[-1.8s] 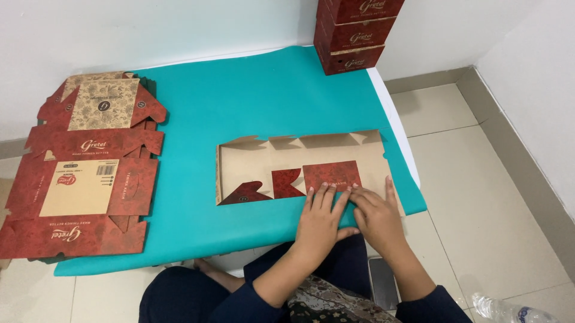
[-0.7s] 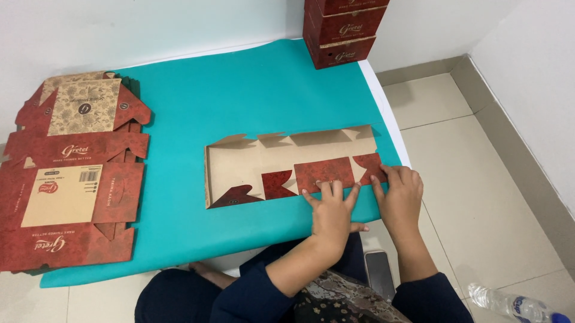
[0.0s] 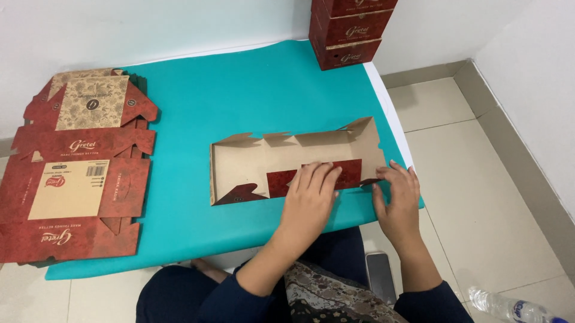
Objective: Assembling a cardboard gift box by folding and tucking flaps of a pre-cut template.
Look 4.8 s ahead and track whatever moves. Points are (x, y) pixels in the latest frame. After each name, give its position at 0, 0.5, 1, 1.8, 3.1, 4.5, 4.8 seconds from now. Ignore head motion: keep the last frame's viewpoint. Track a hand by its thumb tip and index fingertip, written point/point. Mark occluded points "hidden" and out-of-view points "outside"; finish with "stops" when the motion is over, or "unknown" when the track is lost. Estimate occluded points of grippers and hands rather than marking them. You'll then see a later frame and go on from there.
red and tan cardboard gift box: (295, 162) (294, 160) (287, 158) (289, 163) (264, 161) (247, 156) (263, 149)
left hand: (336, 193)/(340, 164) (336, 178)/(334, 173) (338, 184)/(335, 173) (279, 197)/(261, 174) (274, 185)/(277, 187) (276, 188)/(277, 185) (252, 187)/(259, 185)
right hand: (374, 184)/(377, 177) (360, 175)/(360, 163) (352, 173)/(342, 162) (347, 180)/(340, 174) (312, 183)/(302, 178) (310, 178)/(295, 167) (330, 167)/(314, 146)

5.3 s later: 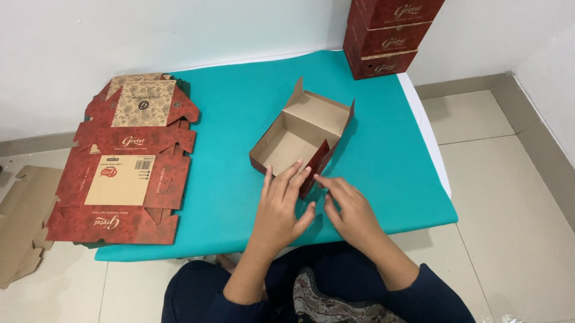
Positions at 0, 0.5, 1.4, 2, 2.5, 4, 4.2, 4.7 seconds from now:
red and tan cardboard gift box: (302, 139) (302, 139) (306, 140) (305, 142) (305, 144) (309, 151) (305, 165) (306, 164)
left hand: (316, 202)/(312, 167) (291, 184)/(292, 154) (292, 192)/(299, 170) (293, 194)/(299, 174) (294, 193)/(297, 177) (270, 182)/(266, 166) (258, 163)/(254, 150) (266, 161)/(265, 142)
right hand: (328, 199)/(314, 178) (320, 176)/(315, 168) (320, 166)/(320, 163) (315, 172)/(309, 165) (311, 178)/(300, 170) (329, 176)/(324, 182) (338, 170)/(338, 179) (351, 121)/(341, 120)

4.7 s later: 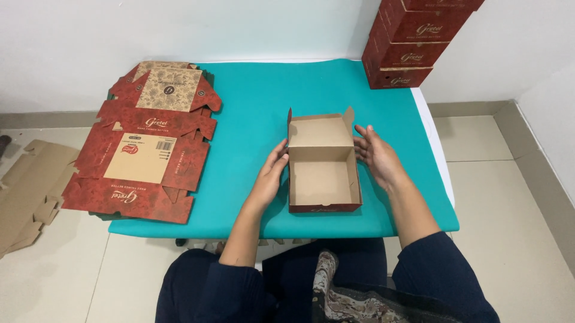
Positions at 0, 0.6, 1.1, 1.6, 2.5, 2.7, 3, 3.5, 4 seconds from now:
red and tan cardboard gift box: (323, 163) (323, 161) (325, 173) (324, 177) (323, 181) (323, 179) (324, 179) (321, 173) (322, 174)
left hand: (286, 155)/(286, 139) (297, 150)/(288, 132) (293, 166)/(287, 139) (291, 170)/(289, 139) (290, 176)/(290, 143) (289, 175)/(290, 143) (289, 175)/(291, 142) (288, 176)/(288, 142) (278, 193)/(289, 157)
right hand: (372, 127)/(360, 127) (360, 144)/(363, 125) (358, 170)/(362, 143) (353, 174)/(357, 145) (355, 175)/(356, 147) (355, 175)/(357, 146) (355, 175)/(357, 146) (351, 182)/(355, 152) (362, 195)/(355, 162)

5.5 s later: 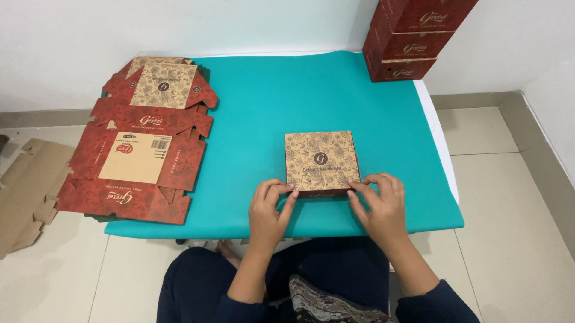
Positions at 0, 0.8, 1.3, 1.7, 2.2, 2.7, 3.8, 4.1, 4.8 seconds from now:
red and tan cardboard gift box: (321, 164) (340, 72) (342, 51) (349, 56) stops
flat red and tan box template: (144, 142) (144, 142) (144, 142) (144, 142) (134, 144) (104, 122) (301, 176) (306, 169) (307, 162)
left hand: (294, 193)/(292, 188) (305, 199)/(299, 188) (303, 198)/(298, 186) (269, 198)/(266, 184) (137, 221)/(130, 195) (65, 198)/(44, 169) (282, 247)/(288, 244) (298, 272)/(302, 265) (317, 250)/(301, 208)
right hand: (351, 192)/(350, 182) (338, 92)/(334, 77) (340, 71)/(336, 55) (313, 151)/(309, 122) (307, 194)/(308, 168) (309, 194)/(311, 168) (324, 260)/(312, 222) (327, 233)/(321, 219) (322, 234)/(318, 217)

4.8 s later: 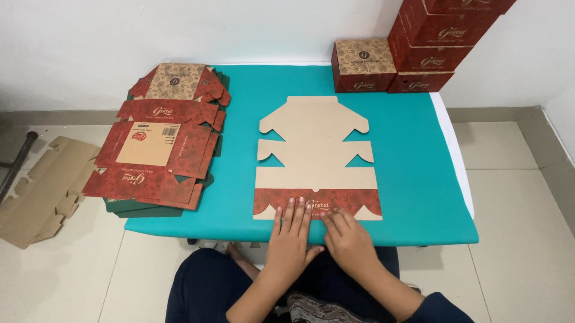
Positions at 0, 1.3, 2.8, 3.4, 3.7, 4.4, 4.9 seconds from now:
flat red and tan box template: (316, 161) (318, 162) (330, 170) (329, 171) (328, 170) (333, 178) (346, 193)
left hand: (322, 249)/(308, 205) (297, 242)/(285, 217) (338, 246)/(319, 196) (320, 244)/(301, 203) (325, 242)/(300, 206) (323, 241)/(302, 204) (291, 222)/(284, 203)
right hand: (327, 232)/(324, 214) (336, 220)/(339, 198) (337, 226)/(341, 199) (314, 222)/(309, 198) (338, 223)/(335, 198) (352, 178)/(357, 167) (389, 180)/(386, 166)

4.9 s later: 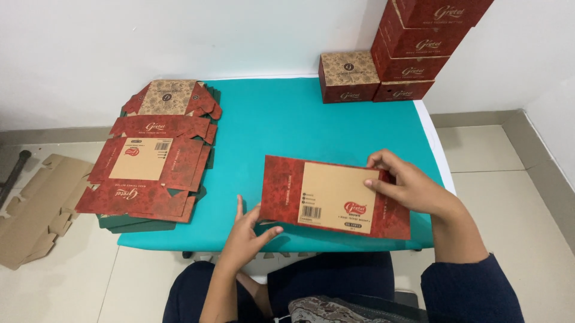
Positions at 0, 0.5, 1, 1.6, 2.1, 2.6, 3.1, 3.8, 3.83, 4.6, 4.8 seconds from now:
flat red and tan box template: (335, 197) (340, 185) (326, 179) (327, 180) (328, 180) (328, 181) (335, 168) (342, 181) stops
left hand: (283, 228)/(276, 210) (284, 204)/(274, 210) (334, 250)/(311, 213) (327, 259)/(313, 213) (325, 260)/(314, 214) (326, 260)/(314, 214) (327, 261)/(315, 214) (264, 232)/(275, 206) (266, 232)/(276, 210) (270, 204)/(271, 199) (272, 216)/(274, 201)
right hand: (374, 184)/(372, 171) (325, 218)/(322, 197) (324, 220)/(320, 205) (343, 229)/(341, 219) (357, 223)/(355, 212) (377, 167)/(384, 165) (391, 157)/(388, 150) (323, 238)/(318, 223) (323, 238)/(317, 223) (298, 229)/(291, 220) (290, 220)/(282, 212)

